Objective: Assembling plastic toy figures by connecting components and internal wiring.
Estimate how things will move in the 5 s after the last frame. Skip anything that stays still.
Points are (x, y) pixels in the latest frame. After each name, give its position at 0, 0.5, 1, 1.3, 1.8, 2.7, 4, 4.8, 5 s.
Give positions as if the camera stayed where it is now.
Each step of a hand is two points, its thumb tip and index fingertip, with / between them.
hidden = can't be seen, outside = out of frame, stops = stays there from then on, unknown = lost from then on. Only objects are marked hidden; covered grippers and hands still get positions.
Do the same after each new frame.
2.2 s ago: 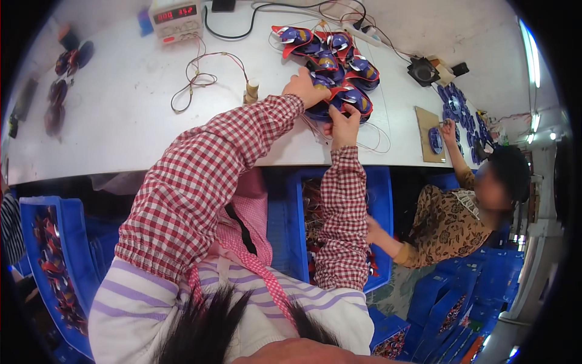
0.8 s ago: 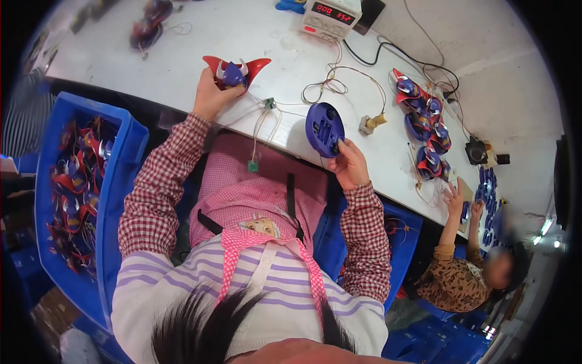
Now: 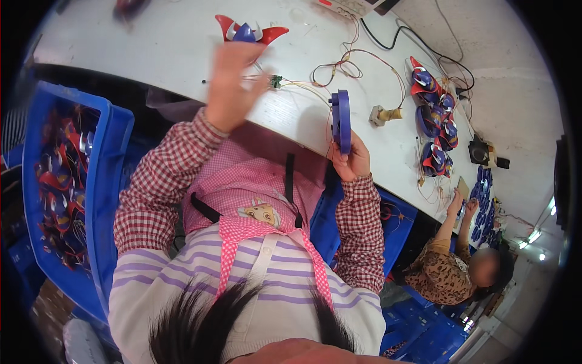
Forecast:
round blue plastic toy base: (342, 122) (338, 119) (341, 122) (352, 121) (371, 129) (344, 109) (332, 106) stops
wire harness with green circuit boards: (276, 82) (265, 86) (266, 87) (269, 86) (261, 86) (250, 81) (249, 90) stops
wired battery test plug with handle: (385, 116) (385, 116) (385, 116) (385, 116) (385, 116) (385, 116) (344, 106) stops
left hand: (271, 71)/(259, 42) (314, 108)/(316, 103) (316, 109)/(315, 110) (316, 112)/(316, 113) (297, 111)/(290, 111) (297, 110)/(299, 100) (315, 89)/(314, 82) (242, 119)/(243, 110) (219, 148)/(216, 138)
right hand: (346, 133)/(336, 128) (340, 133)/(330, 128) (341, 136)/(331, 134) (338, 134)/(322, 121) (370, 134)/(360, 123) (366, 122)/(363, 117) (342, 110)/(352, 101) (329, 127)/(340, 109) (262, 102)/(267, 82)

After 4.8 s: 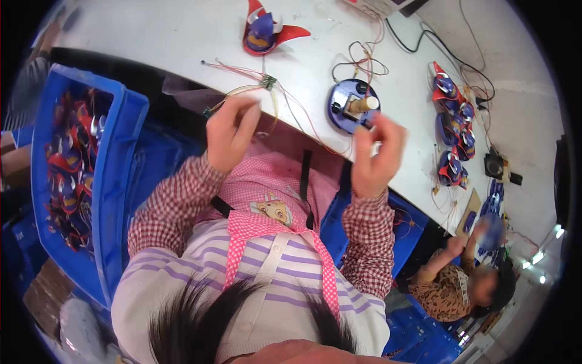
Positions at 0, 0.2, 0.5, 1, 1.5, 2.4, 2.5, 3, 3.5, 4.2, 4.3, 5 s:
wire harness with green circuit boards: (268, 82) (268, 82) (263, 83) (265, 82) (265, 81) (270, 81) (268, 80) (270, 80) (278, 79) stops
left hand: (260, 111)/(261, 102) (234, 139)/(231, 129) (206, 122)/(200, 109) (210, 120)/(215, 108) (242, 141)/(234, 122) (238, 138)/(241, 126) (237, 138)/(240, 126) (241, 136)/(244, 126) (243, 137)/(247, 127) (241, 136)/(246, 125) (240, 135)/(247, 124) (241, 141)/(248, 121)
right hand: (349, 127)/(362, 109) (281, 95)/(287, 75) (273, 82)/(280, 78) (279, 72)/(288, 60) (246, 130)/(248, 118) (278, 80)/(287, 75) (279, 78)/(287, 76) (277, 79)/(284, 79) (284, 71)/(285, 72) (266, 139)/(269, 132) (266, 143)/(265, 136) (268, 145)/(265, 138)

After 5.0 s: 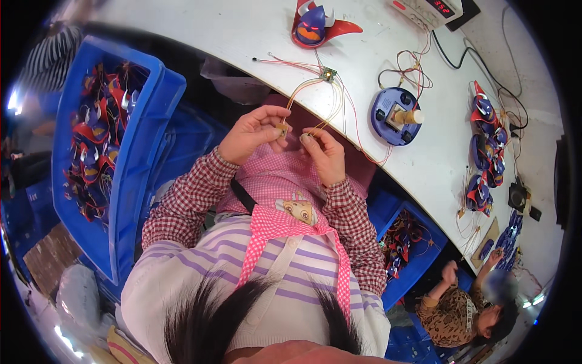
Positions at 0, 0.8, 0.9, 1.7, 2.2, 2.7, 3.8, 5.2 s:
purple horned toy head with red collar: (313, 26) (313, 26) (313, 26) (313, 26) (313, 26) (313, 26) (321, 23) (331, 126)
round blue plastic toy base: (397, 116) (397, 116) (397, 116) (397, 116) (397, 116) (405, 120) (404, 116) (362, 155)
wire harness with green circuit boards: (327, 75) (346, 63) (345, 61) (350, 61) (346, 67) (346, 67) (346, 68) (273, 211)
wired battery test plug with handle: (406, 116) (406, 116) (406, 116) (406, 116) (406, 116) (415, 112) (444, 138) (444, 138)
left hand: (279, 134)/(288, 115) (302, 104)/(304, 97) (303, 103)/(305, 97) (314, 107)/(316, 103) (305, 108)/(305, 92) (396, 136)/(405, 93) (329, 43)/(298, 16) (334, 165)/(311, 83)
right hand: (305, 142)/(303, 134) (356, 103)/(368, 86) (358, 105)/(370, 89) (325, 122)/(322, 112) (348, 145)/(360, 134) (399, 114)/(406, 104) (349, 71)/(353, 56) (409, 105)/(402, 68)

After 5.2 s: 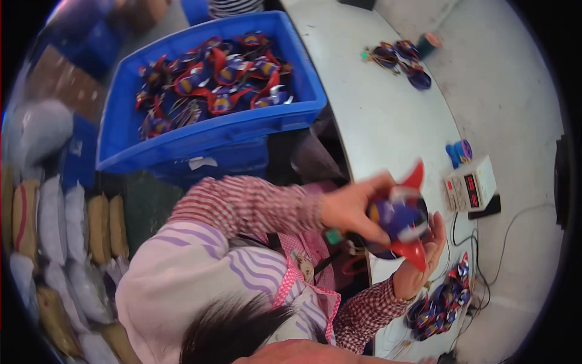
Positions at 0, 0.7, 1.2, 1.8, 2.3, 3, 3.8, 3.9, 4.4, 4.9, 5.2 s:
purple horned toy head with red collar: (400, 217) (126, 72) hidden hidden hidden hidden hidden hidden hidden hidden hidden
wired battery test plug with handle: (420, 281) (420, 281) (420, 281) (420, 281) (420, 281) (420, 281) (420, 281) (420, 281) (420, 281) (414, 245) (405, 239)
purple horned toy head with red collar: (434, 325) (434, 325) (434, 325) (434, 325) (428, 309) (416, 333) (394, 147) (392, 142) (387, 139) stops
round blue plastic toy base: hidden hidden hidden (419, 313) (407, 314) (388, 344) (393, 239) stops
wire harness with tan circuit boards: hidden hidden hidden (403, 311) hidden hidden (361, 166) (360, 161) (368, 157) stops
purple horned toy head with red collar: hidden hidden hidden (432, 322) (432, 322) (407, 362) stops
left hand: (379, 239)/(397, 194) (132, 79)/(117, 78) (138, 86)/(142, 90) (348, 115)/(356, 100) (416, 320)/(429, 294) (400, 340)/(413, 323) (389, 159)/(387, 133) (388, 156)/(385, 131) (389, 194)/(392, 172) (395, 218)/(398, 211) (393, 219)/(397, 214)
right hand: (425, 236)/(433, 217) (333, 206)/(334, 199) (312, 209)/(315, 203) (427, 323)/(430, 321) (414, 314)/(414, 317) (399, 353)/(408, 350) (393, 252)/(398, 247) (394, 252)/(398, 247) (415, 288)/(426, 294) (418, 248)/(422, 247) (404, 238)/(413, 239)

